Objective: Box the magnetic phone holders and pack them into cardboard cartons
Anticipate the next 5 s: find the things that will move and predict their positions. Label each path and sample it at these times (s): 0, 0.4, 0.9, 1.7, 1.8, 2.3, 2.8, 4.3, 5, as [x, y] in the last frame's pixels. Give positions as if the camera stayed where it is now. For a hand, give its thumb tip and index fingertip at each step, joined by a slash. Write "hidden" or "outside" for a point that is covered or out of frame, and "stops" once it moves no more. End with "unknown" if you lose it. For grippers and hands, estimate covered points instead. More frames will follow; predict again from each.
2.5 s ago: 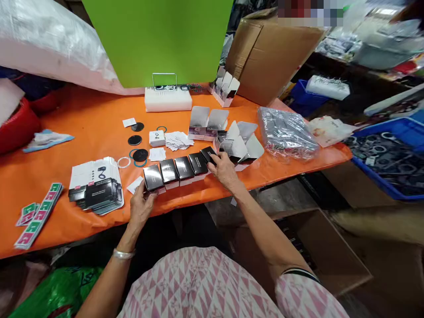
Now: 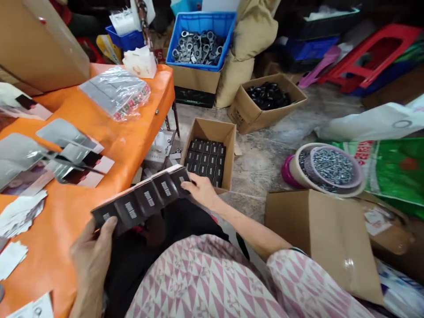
row of small black product boxes: [142, 201] [212, 131] [215, 130] [212, 137] [212, 138] [211, 137] [210, 138] stops
right hand: [182, 183]/[178, 179] [233, 135]/[232, 133] [231, 138]/[233, 137] [227, 144]/[228, 144] [226, 143]/[227, 145] [225, 140]/[226, 141] [209, 142]/[212, 137] [206, 188]/[207, 179] [202, 183]/[205, 184]

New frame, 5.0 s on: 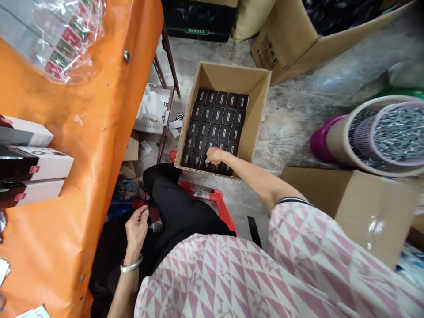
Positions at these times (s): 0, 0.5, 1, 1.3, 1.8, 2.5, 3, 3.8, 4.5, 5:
single black product box: [211, 165] [209, 162] [214, 161] [184, 224] [166, 250] [171, 251] [171, 253] [171, 251] [215, 158] [212, 160]
left hand: [147, 210]/[147, 207] [157, 208]/[158, 205] [156, 198]/[157, 193] [170, 227]/[179, 188] [147, 247]/[161, 235] [153, 239]/[170, 224] [160, 243]/[168, 223] [178, 268]/[170, 238] [175, 192]/[169, 182] [174, 191]/[169, 182]
right hand: [207, 162]/[210, 163] [208, 163]/[205, 158] [221, 142]/[222, 140] [173, 197]/[180, 189] [170, 246]/[168, 227] [170, 252]/[161, 243] [181, 268]/[166, 253] [182, 270]/[179, 259] [215, 155]/[220, 147] [209, 152]/[216, 146]

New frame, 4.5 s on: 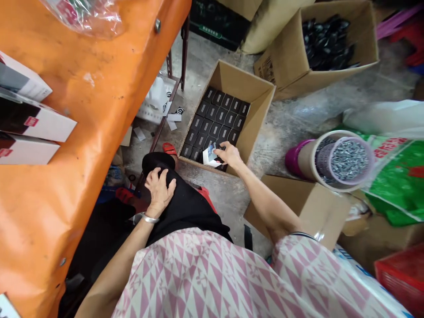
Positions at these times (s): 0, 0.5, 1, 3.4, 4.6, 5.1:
left hand: [172, 180]/[166, 171] [172, 179]/[167, 171] [171, 179]/[166, 170] [167, 182]/[162, 172] [157, 188]/[159, 181] [171, 135]/[168, 135]

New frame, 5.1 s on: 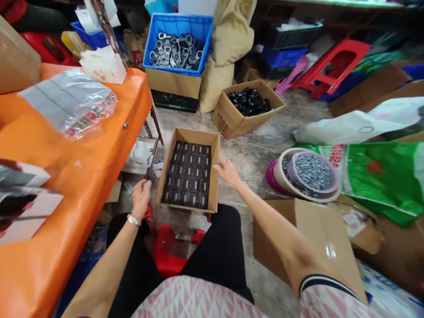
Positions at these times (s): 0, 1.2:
cardboard carton of black boxes: [190, 172] [200, 180]
left hand: [148, 187]/[148, 187] [185, 196]/[173, 207]
right hand: [215, 166]/[216, 163] [192, 162]/[192, 155]

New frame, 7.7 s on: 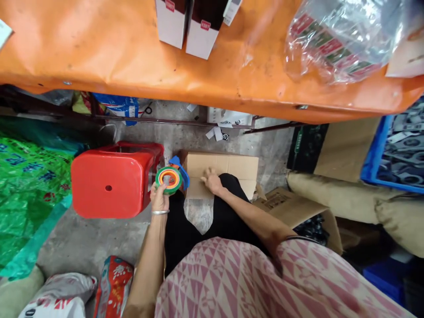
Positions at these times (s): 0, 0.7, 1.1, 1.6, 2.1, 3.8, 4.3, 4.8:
cardboard carton of black boxes: [221, 175] [227, 177] [210, 177] [209, 176] [217, 173] [221, 174] [222, 171] [210, 175]
blue and orange tape dispenser: [172, 178] [189, 179] [222, 175] [216, 173] [257, 163] [270, 167] [273, 169] [237, 162]
left hand: [167, 183]/[161, 179] [187, 190]/[184, 181] [192, 182]/[187, 180] [203, 182]/[191, 169] [188, 166]/[186, 161] [188, 171]/[184, 171] [193, 172]/[188, 170] [175, 184]/[182, 184]
right hand: [203, 177]/[203, 169] [200, 180]/[201, 165] [226, 180]/[226, 162] [219, 175]/[220, 161] [255, 169]/[256, 165] [262, 168]/[263, 171] [261, 168]/[263, 167] [241, 168]/[244, 153]

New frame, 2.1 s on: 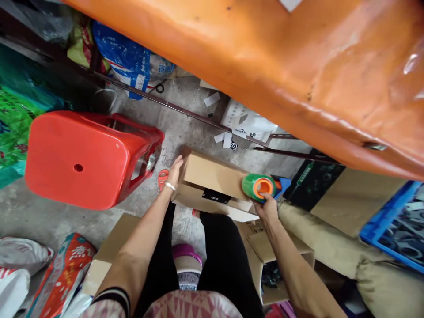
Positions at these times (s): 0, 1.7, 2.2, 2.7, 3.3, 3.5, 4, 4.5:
cardboard carton of black boxes: [215, 185] [218, 184] [220, 181] [206, 184] [194, 187] [194, 187] [202, 182] hidden
blue and orange tape dispenser: [264, 187] [270, 193] [274, 197] [242, 180] [208, 195] [209, 196] [222, 207] [209, 195]
left hand: [185, 166]/[185, 160] [183, 170]/[179, 169] [188, 174]/[183, 169] [164, 182]/[172, 184] [195, 192]/[196, 192] [200, 191]/[198, 192] [173, 177]/[173, 179] unknown
right hand: [259, 193]/[261, 189] [262, 191]/[261, 193] [261, 191]/[263, 190] [246, 189]/[254, 173] [220, 195]/[211, 179] [221, 198]/[213, 180] [231, 217]/[218, 201] [220, 203]/[207, 189]

